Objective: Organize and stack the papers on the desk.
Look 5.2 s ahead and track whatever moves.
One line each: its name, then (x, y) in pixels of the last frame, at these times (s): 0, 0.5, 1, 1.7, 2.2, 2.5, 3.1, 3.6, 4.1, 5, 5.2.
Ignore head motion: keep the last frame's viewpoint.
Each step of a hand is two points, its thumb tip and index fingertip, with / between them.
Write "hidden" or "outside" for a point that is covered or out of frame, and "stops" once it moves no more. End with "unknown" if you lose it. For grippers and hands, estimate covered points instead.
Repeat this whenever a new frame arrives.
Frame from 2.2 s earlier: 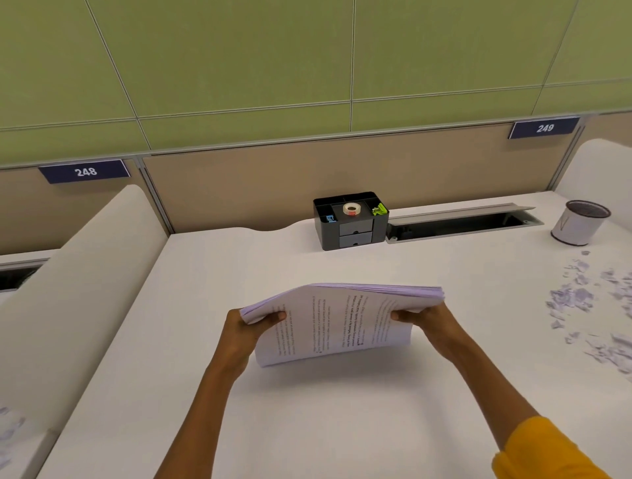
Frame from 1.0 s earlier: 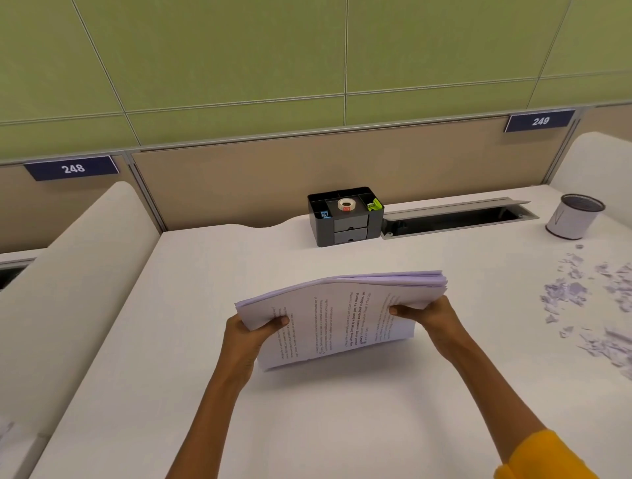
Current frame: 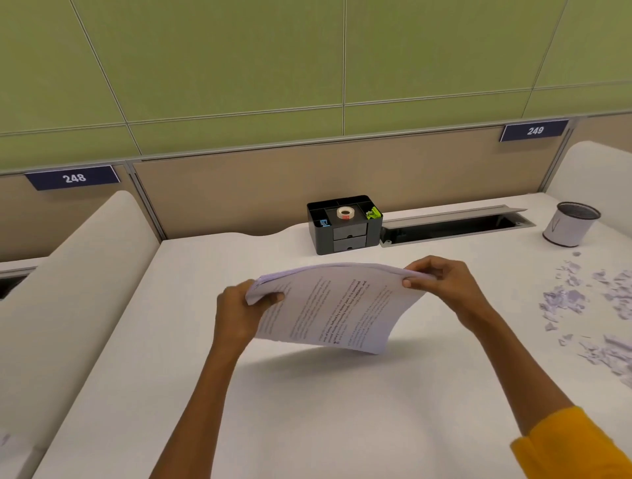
stack of printed papers: (334, 307) (336, 297) (341, 295) (340, 296) (342, 294) (339, 292) (338, 299) (338, 295) (337, 294) (325, 290) (319, 282)
left hand: (281, 285)/(276, 291) (323, 237)/(332, 221) (274, 271)/(288, 267) (272, 280)/(286, 278) (275, 230)/(285, 245) (275, 237)/(289, 247) (263, 284)/(295, 289) (266, 288)/(294, 285) (268, 292)/(295, 287) (288, 329)/(289, 320) (280, 332)/(275, 314)
right hand: (400, 282)/(402, 274) (360, 281)/(357, 271) (365, 304)/(366, 284) (365, 299)/(366, 277) (397, 208)/(381, 235) (377, 224)/(380, 227) (361, 310)/(360, 286) (358, 312)/(358, 287) (358, 315)/(358, 293) (352, 325)/(352, 315) (342, 320)/(343, 310)

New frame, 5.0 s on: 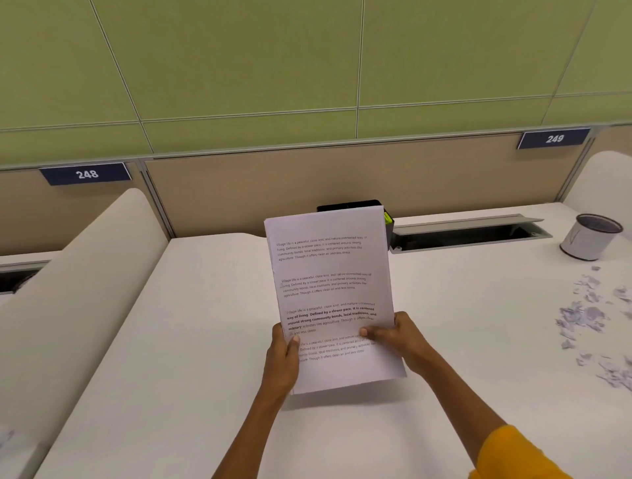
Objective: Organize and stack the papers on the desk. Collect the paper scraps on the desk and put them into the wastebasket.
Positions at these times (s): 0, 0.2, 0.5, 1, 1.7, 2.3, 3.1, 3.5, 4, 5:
stack of printed papers: (334, 298) (329, 291) (304, 289) (281, 295) (273, 291) (273, 281) (272, 265) (272, 264) (268, 258) (268, 258)
left hand: (295, 336)/(296, 327) (287, 340)/(282, 320) (255, 338)/(255, 317) (238, 324)/(240, 309) (258, 322)/(232, 304) (247, 313)/(233, 298) (243, 291)/(232, 278) (242, 288)/(233, 276) (244, 294)/(233, 274) (335, 304)/(327, 279)
right hand: (361, 335)/(361, 325) (350, 330)/(351, 318) (319, 317)/(322, 307) (294, 296)/(301, 293) (298, 320)/(303, 297) (300, 307)/(302, 291) (295, 285)/(299, 273) (296, 281)/(298, 270) (297, 290)/(297, 274) (365, 322)/(369, 307)

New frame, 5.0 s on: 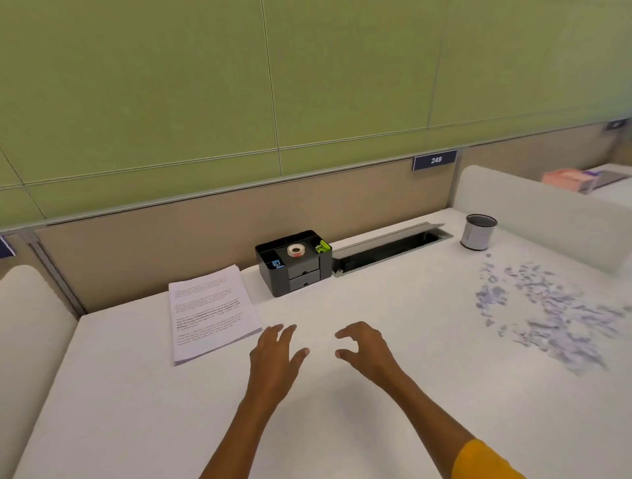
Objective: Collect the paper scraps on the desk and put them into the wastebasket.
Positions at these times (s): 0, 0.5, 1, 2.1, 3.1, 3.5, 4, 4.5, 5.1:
pinch of paper scraps: hidden hidden hidden (513, 303) (508, 222) (485, 218) hidden hidden hidden
pinch of paper scraps: hidden hidden hidden hidden hidden hidden hidden (529, 276) (518, 240)
left hand: (302, 343)/(288, 318) (394, 333)/(381, 315) (473, 314)/(455, 301) (484, 314)/(445, 306) (463, 300)/(431, 312) (449, 300)/(425, 311) (449, 300)/(424, 312) (451, 303)/(428, 315) (447, 294)/(427, 310)
right hand: (333, 352)/(333, 336) (415, 341)/(415, 326) (487, 314)/(482, 301) (516, 304)/(507, 304) (507, 226)/(505, 223) (486, 217)/(482, 215) (511, 226)/(505, 222) (528, 281)/(524, 275) (518, 242)/(518, 239)

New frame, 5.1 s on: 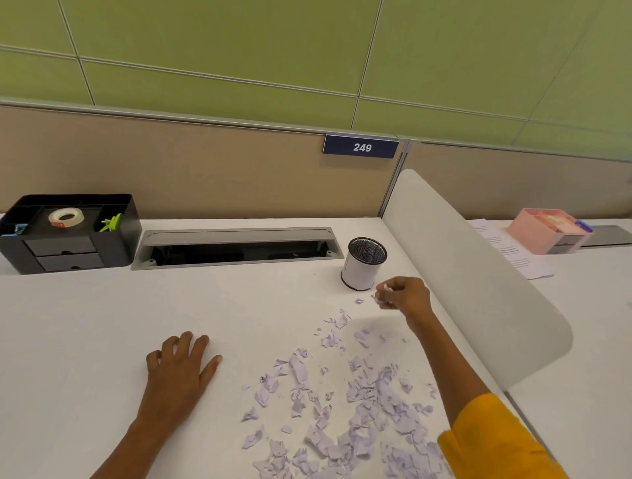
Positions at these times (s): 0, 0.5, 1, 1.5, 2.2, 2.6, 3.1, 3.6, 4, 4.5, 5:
small white mesh wastebasket: (362, 264) (362, 264) (359, 264) (319, 272) (239, 335) stops
pinch of paper scraps: (380, 295) (374, 246) hidden hidden hidden hidden hidden hidden hidden hidden hidden
pinch of paper scraps: hidden hidden hidden hidden hidden hidden (368, 329) (354, 345) (263, 305) hidden hidden
left hand: (211, 349)/(195, 357) (216, 349)/(205, 343) (217, 350)/(205, 343) (216, 352)/(205, 341) (191, 379)/(187, 362) (191, 379)/(186, 362) (194, 377)/(186, 359) (193, 387)/(186, 358) (183, 397)/(182, 363) (182, 394)/(182, 359) (175, 418)/(176, 382)
right hand: (378, 298)/(380, 294) (371, 251)/(372, 246) (346, 260)/(368, 234) (314, 271)/(337, 236) (220, 348)/(242, 285) (244, 328)/(264, 286) (354, 335)/(374, 323) (355, 352)/(357, 348) (261, 317)/(263, 311) (273, 327)/(282, 311) (314, 437)/(326, 416)

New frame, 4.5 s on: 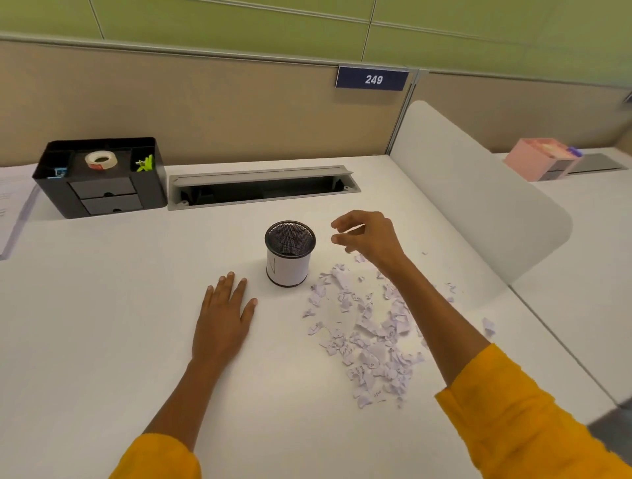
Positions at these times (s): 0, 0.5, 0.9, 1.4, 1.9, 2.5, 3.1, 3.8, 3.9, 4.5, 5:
pinch of paper scraps: hidden (368, 315) (355, 280) (296, 234) hidden hidden hidden hidden hidden hidden hidden
pinch of paper scraps: hidden hidden hidden hidden hidden (376, 343) (332, 245) hidden hidden hidden hidden
pinch of paper scraps: hidden hidden hidden hidden hidden hidden hidden hidden hidden (361, 329) (342, 266)
left hand: (253, 299)/(241, 277) (252, 315)/(240, 295) (249, 316)/(239, 299) (248, 309)/(239, 307) (248, 314)/(239, 295) (250, 315)/(240, 294) (249, 312)/(239, 305) (245, 306)/(237, 307) (248, 312)/(238, 305) stops
right hand: (328, 235)/(332, 223) (362, 326)/(370, 311) (352, 284)/(357, 281) (291, 235)/(300, 232) (344, 299)/(351, 286) (371, 355)/(374, 340) (327, 254)/(332, 247) (339, 278)/(345, 264) (355, 327)/(364, 303) (356, 344)/(356, 333) (340, 275)/(343, 269)

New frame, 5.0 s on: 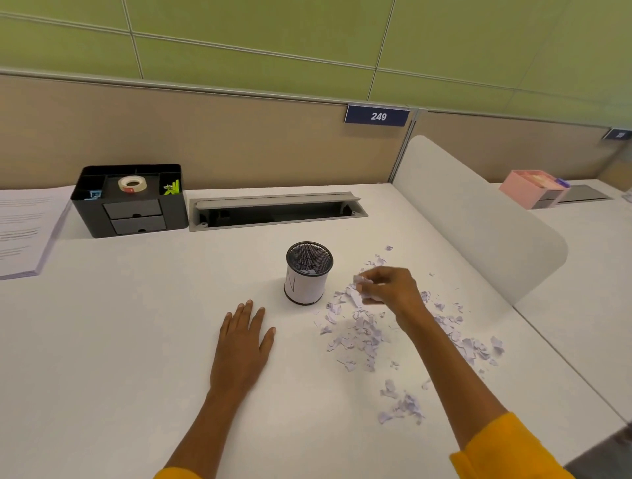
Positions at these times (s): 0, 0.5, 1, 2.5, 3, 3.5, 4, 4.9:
pinch of paper scraps: (359, 282) (310, 267) hidden hidden hidden hidden hidden hidden
pinch of paper scraps: (403, 407) (403, 407) (403, 407) (331, 264) hidden hidden hidden hidden
pinch of paper scraps: hidden hidden hidden hidden hidden (360, 332) (353, 278) hidden
right hand: (358, 291)/(360, 285) (321, 250)/(323, 240) (384, 324)/(385, 317) (329, 262)/(330, 259) (345, 274)/(351, 265) (358, 340)/(359, 329) (350, 281)/(351, 276) (330, 286)/(340, 275)

